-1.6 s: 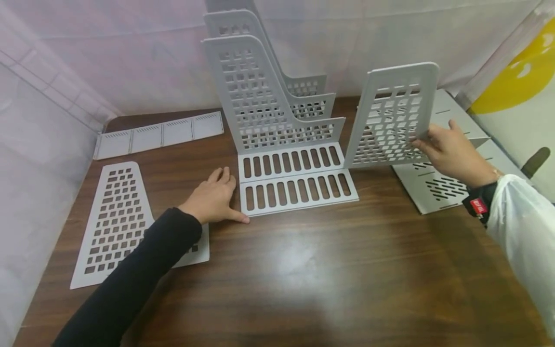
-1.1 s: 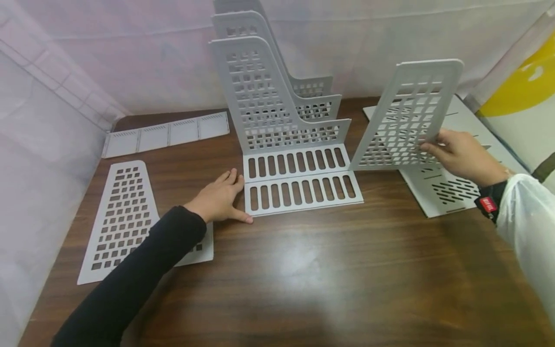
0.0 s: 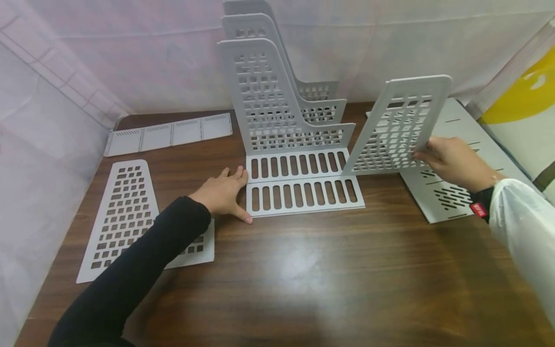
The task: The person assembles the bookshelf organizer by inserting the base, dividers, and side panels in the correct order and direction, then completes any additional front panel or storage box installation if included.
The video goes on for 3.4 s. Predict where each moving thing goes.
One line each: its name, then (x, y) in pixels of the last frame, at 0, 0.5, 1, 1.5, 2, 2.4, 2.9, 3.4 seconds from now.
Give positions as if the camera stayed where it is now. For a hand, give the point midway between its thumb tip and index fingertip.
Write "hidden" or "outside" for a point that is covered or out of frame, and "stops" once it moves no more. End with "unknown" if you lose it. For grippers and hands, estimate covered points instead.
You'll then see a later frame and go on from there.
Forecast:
gray L-shaped perforated divider: (399, 135) (387, 134) (337, 136) (306, 138) (288, 139) (278, 138) (276, 142) (273, 139)
left hand: (249, 195) (248, 193) (248, 193) (248, 192) (247, 190) (246, 192) (243, 185) unknown
right hand: (409, 152) (401, 153) (356, 153) (327, 157) (314, 159) (304, 159) (305, 150) unknown

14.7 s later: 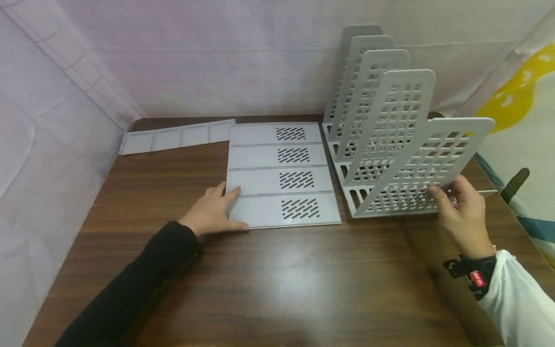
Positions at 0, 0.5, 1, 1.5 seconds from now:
gray L-shaped perforated divider: (395, 118) (401, 111) (397, 110) (428, 161)
gray L-shaped perforated side panel: (420, 173) (421, 181) (416, 178) (403, 207)
gray file organizer frame (slotted panel with dividers): (364, 108) (368, 110) (431, 105) (410, 121)
right hand: (427, 185) (432, 186) (440, 189) (407, 199)

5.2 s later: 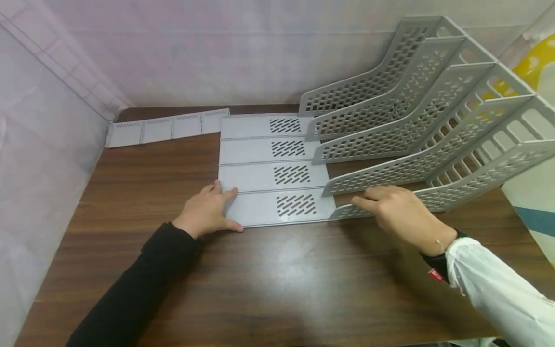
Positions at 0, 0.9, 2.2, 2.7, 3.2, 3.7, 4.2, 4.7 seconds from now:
gray L-shaped perforated side panel: (451, 193) (458, 190) (460, 186) (452, 192) (445, 192) stops
left hand: (239, 207) (241, 208) (295, 193) (296, 193) (296, 194) (296, 194) (296, 193) (304, 159)
right hand: (362, 201) (337, 186) (330, 176) (346, 199) (360, 204) (356, 204) stops

